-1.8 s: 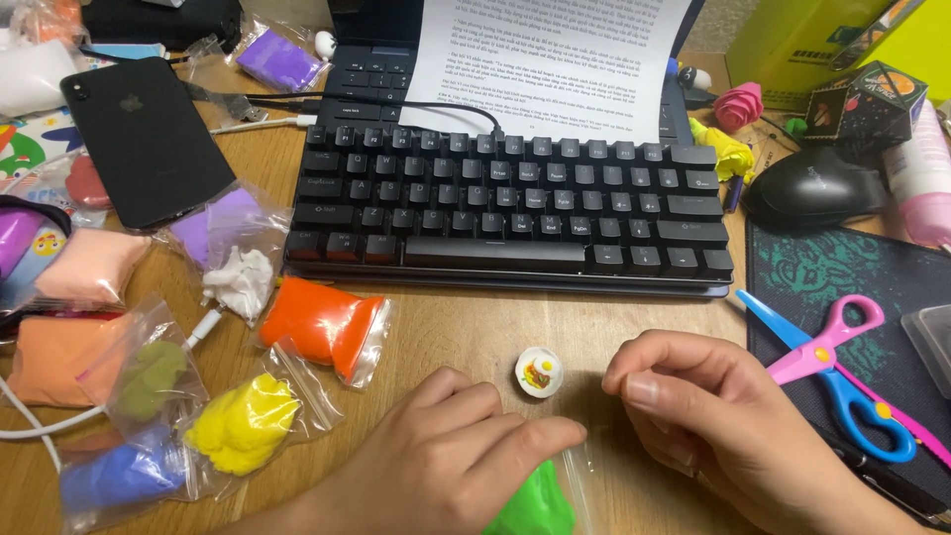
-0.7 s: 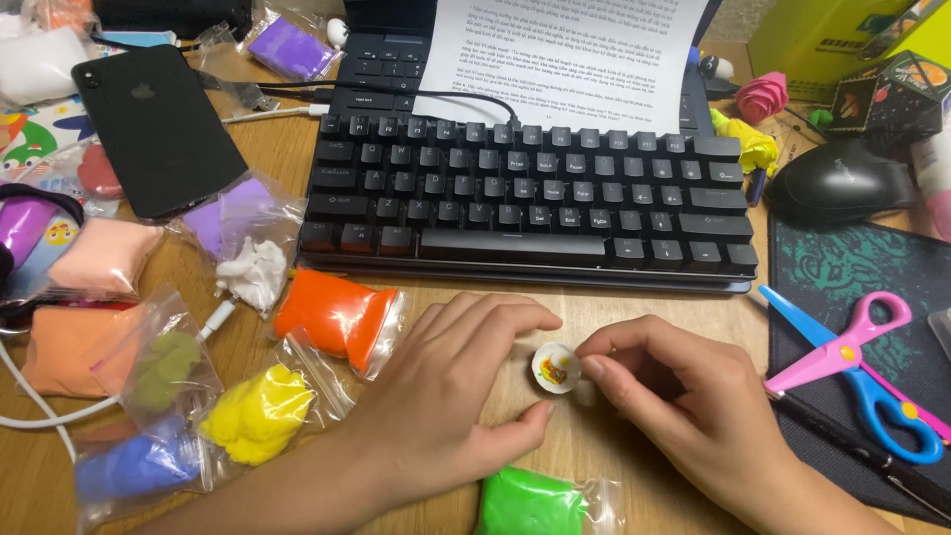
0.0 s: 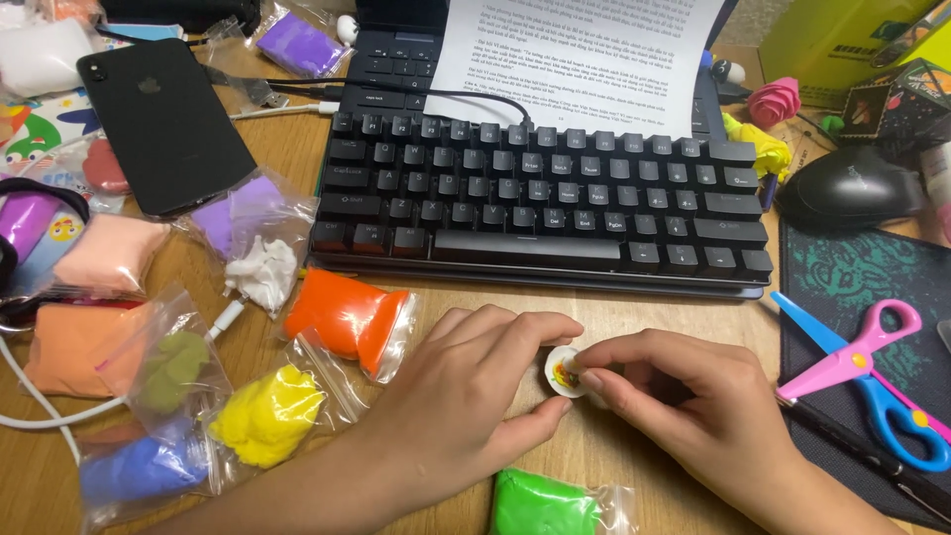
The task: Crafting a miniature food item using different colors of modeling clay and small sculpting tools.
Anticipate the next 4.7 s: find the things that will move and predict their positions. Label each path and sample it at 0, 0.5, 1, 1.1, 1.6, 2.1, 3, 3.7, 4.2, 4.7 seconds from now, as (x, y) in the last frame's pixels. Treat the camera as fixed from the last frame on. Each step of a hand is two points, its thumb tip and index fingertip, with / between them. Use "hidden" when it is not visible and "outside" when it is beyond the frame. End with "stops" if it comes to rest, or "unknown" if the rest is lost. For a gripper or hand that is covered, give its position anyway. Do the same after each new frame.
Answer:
miniature white clay bowl of food: (566, 372) (566, 372) (566, 372) (566, 372) (566, 372) (566, 372) (566, 372) (563, 366) (603, 401) (615, 431)
pink and blue scissors: (859, 361) (859, 361) (859, 361) (859, 361) (859, 361) (859, 361) (859, 361) (857, 362) (842, 347) (885, 448)
left hand: (560, 403)/(569, 338) (560, 406)/(569, 340) (560, 407)/(569, 340) (559, 405)/(568, 340) (558, 405)/(569, 339) (558, 405)/(569, 340) (557, 414)/(564, 331) (559, 408)/(563, 325) (608, 459)/(581, 348) (615, 491)/(595, 373)
right hand: (591, 384)/(579, 370) (590, 386)/(580, 378) (591, 387)/(570, 363) (591, 388)/(568, 363) (590, 387)/(566, 358) (600, 373)/(575, 351) (816, 285)/(797, 275) (903, 418)/(877, 326) (873, 410)/(871, 326) (861, 534)/(879, 441)

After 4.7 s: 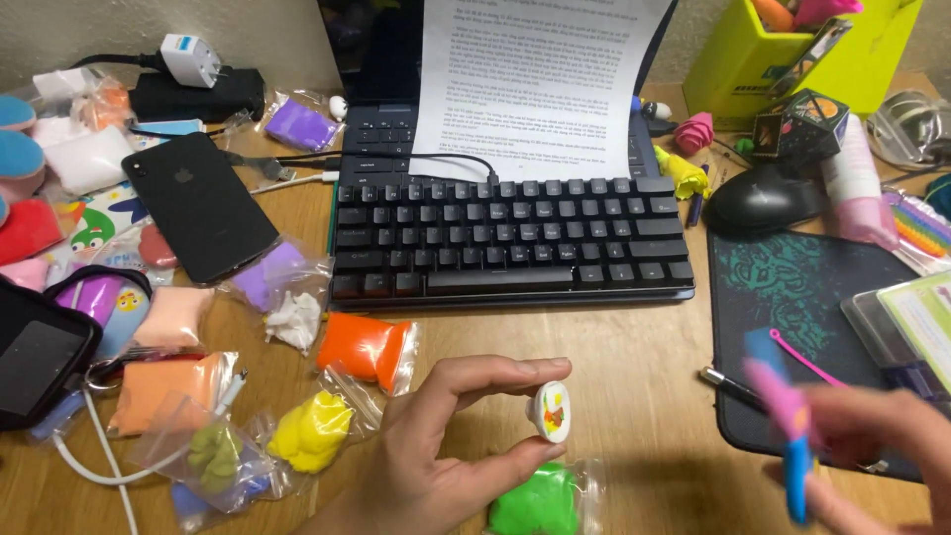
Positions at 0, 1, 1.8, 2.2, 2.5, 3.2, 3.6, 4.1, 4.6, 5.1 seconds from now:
miniature white clay bowl of food: (551, 412) (573, 416) (564, 407) (556, 407) (551, 393) (562, 399) (572, 407) (570, 399) (561, 370) (561, 374)
pink and blue scissors: (785, 409) (791, 318) (763, 298) stops
pink plastic sculpting tool: (807, 361) (807, 361) (807, 361) (810, 370) (799, 370) (892, 478) (707, 445) (690, 433) (677, 395) (671, 396)
left hand: (558, 452)/(534, 375) (568, 454)/(550, 383) (558, 445)/(542, 396) (545, 448)/(533, 394) (532, 421)/(534, 373) (537, 413)/(566, 367) (550, 434)/(573, 383) (552, 429)/(576, 378) (543, 390)/(553, 354) (545, 395)/(558, 358)
right hand: (777, 478)/(783, 404) (821, 367)/(843, 338) (633, 418)/(635, 407) (856, 411)/(854, 392) (840, 418)/(846, 397) (831, 469)/(832, 448) (669, 443)/(679, 428) (654, 429)/(658, 419) (642, 379)/(651, 386) (637, 384)/(647, 387)

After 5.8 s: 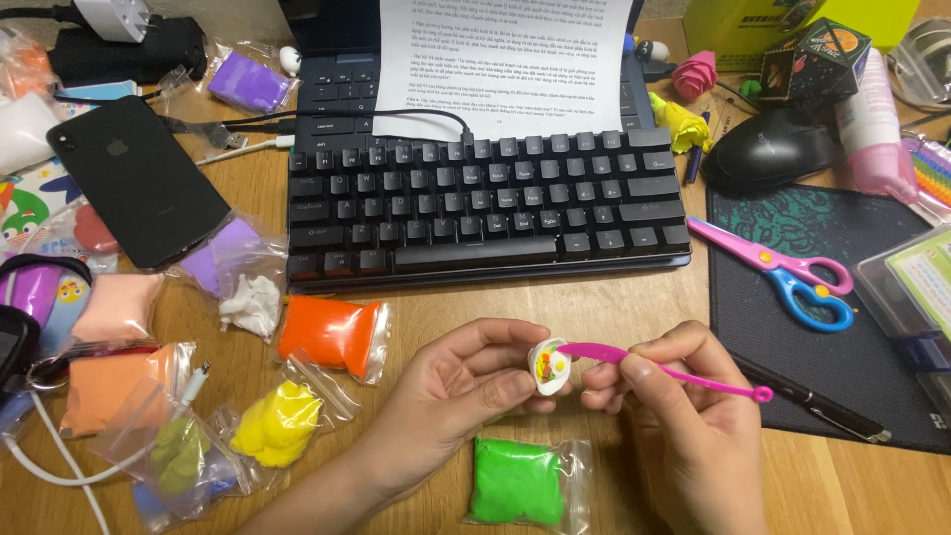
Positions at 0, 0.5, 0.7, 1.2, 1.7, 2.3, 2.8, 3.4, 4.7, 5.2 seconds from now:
pink plastic sculpting tool: (666, 373) (663, 373) (662, 373) (662, 372) (665, 372) (659, 374) (663, 375) (661, 373) (688, 318) (688, 318)
left hand: (531, 384)/(547, 343) (529, 384)/(543, 341) (531, 384)/(547, 343) (527, 379)/(543, 340) (527, 378)/(544, 338) (525, 376)/(545, 336) (524, 375)/(547, 337) (525, 377)/(549, 338) (537, 379)/(560, 345) (543, 528)/(543, 410)
right hand: (633, 365)/(638, 365) (637, 367)/(641, 366) (635, 366)/(640, 367) (635, 369)/(638, 367) (636, 367)/(640, 369) (629, 370)/(636, 371) (634, 371)/(642, 370) (634, 371)/(641, 369) (584, 367)/(574, 375) (589, 356)/(591, 359)

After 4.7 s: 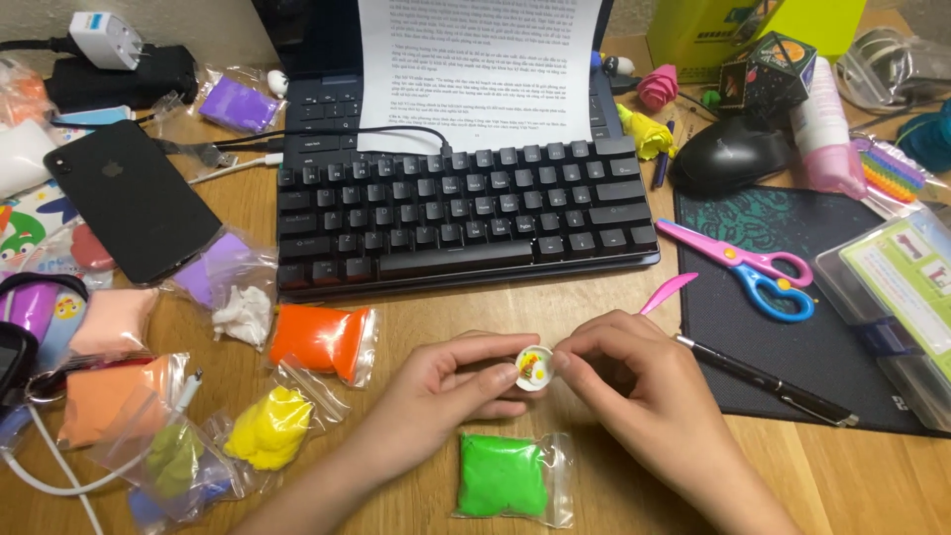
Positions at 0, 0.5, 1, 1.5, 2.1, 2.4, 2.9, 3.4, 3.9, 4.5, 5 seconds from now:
bag of bright green clay: (510, 476) (510, 476) (520, 471) (523, 459) (521, 454) (518, 454) (504, 442) (512, 460) (526, 446) (528, 434) hidden
left hand: (516, 374)/(538, 342) (523, 513)/(522, 404) (531, 497)/(541, 426) (534, 486)/(543, 412) (528, 472)/(538, 410) (528, 472)/(536, 404) (524, 464)/(524, 382) (527, 491)/(530, 406) (518, 415)/(529, 413) (512, 411)/(526, 404) (505, 400)/(515, 404)
right hand: (559, 361)/(551, 370) (566, 352)/(569, 355) (588, 465)/(581, 446) (573, 452)/(564, 437) (560, 451)/(552, 437) (559, 442)/(550, 437) (593, 430)/(583, 422) (621, 379)/(617, 390) (580, 330)/(579, 329) (551, 358)/(550, 355) (542, 368)/(535, 356)

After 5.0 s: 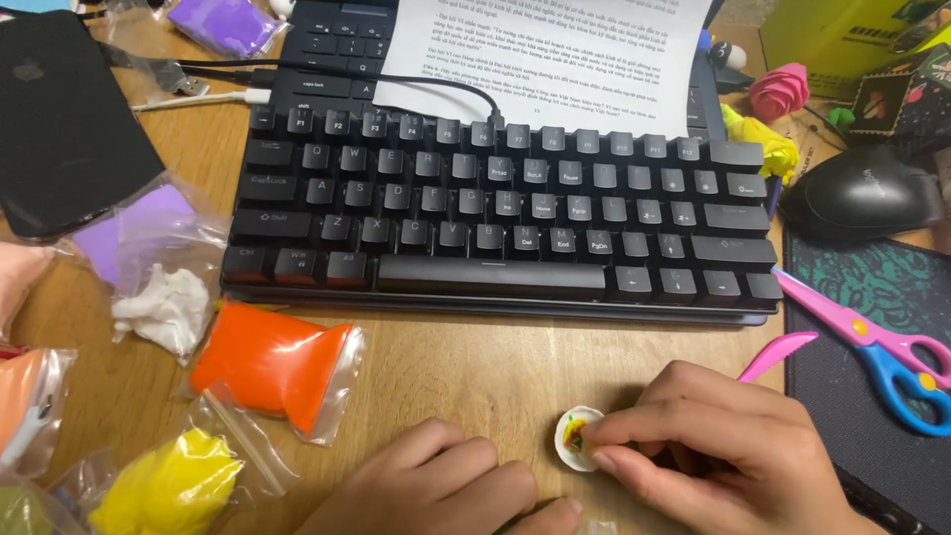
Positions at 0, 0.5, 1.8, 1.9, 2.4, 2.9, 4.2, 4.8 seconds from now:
left hand: (538, 498)/(552, 506) (540, 493)/(541, 510) (548, 509)/(560, 508) (549, 512)/(562, 510) (544, 505)/(556, 507) (540, 504)/(527, 524) outside outside
right hand: (601, 458)/(591, 438) (597, 468)/(594, 448) (594, 464)/(594, 441) (595, 464)/(596, 450) (595, 456)/(585, 437) (704, 439)/(669, 444) outside outside

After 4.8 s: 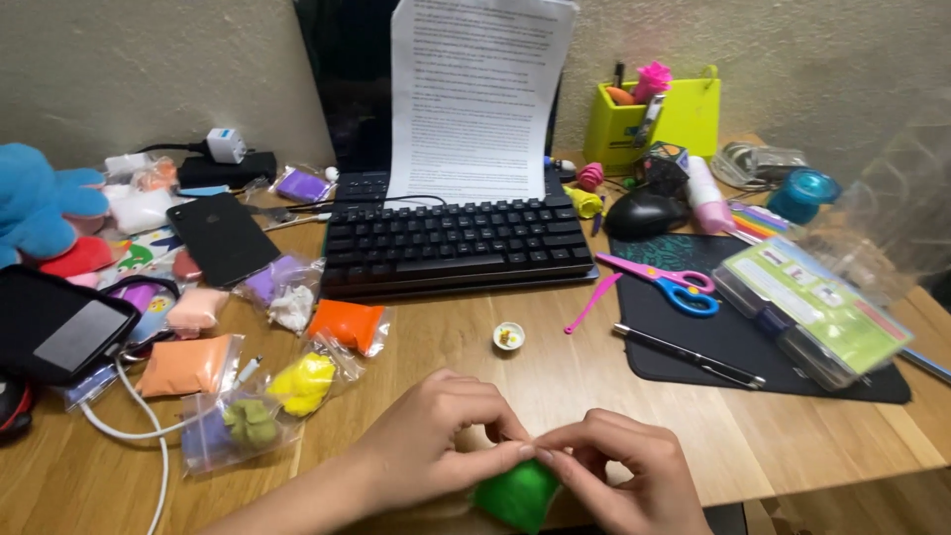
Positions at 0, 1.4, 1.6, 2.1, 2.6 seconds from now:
bag of bright green clay: (517, 490) (446, 416) stops
left hand: (529, 451)/(514, 452) (435, 369)/(434, 335) (429, 366)/(429, 337) (358, 320)/(351, 289) (287, 233)/(205, 231)
right hand: (536, 454)/(533, 452) (517, 367)/(496, 333) (517, 370)/(493, 328) (556, 312)/(546, 298) (559, 307)/(547, 296)

